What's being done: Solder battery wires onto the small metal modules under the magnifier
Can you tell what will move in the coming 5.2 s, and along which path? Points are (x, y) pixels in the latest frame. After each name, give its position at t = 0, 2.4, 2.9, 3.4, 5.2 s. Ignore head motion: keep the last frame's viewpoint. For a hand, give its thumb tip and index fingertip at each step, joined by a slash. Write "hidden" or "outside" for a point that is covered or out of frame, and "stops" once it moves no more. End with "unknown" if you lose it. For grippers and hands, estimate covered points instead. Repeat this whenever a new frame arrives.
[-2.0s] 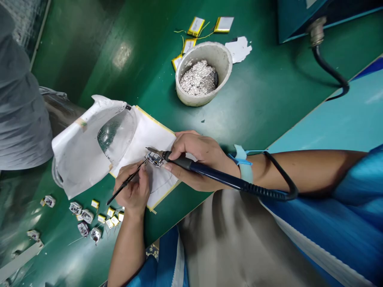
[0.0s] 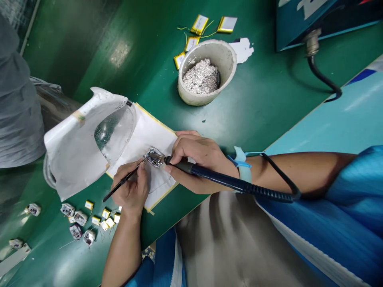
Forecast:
black tweezers: (123, 180) (178, 225) (162, 219) (159, 230) hidden
left hand: (142, 164)/(136, 165) (171, 226)/(175, 218) (158, 221)/(159, 212) (164, 256)/(156, 249) outside

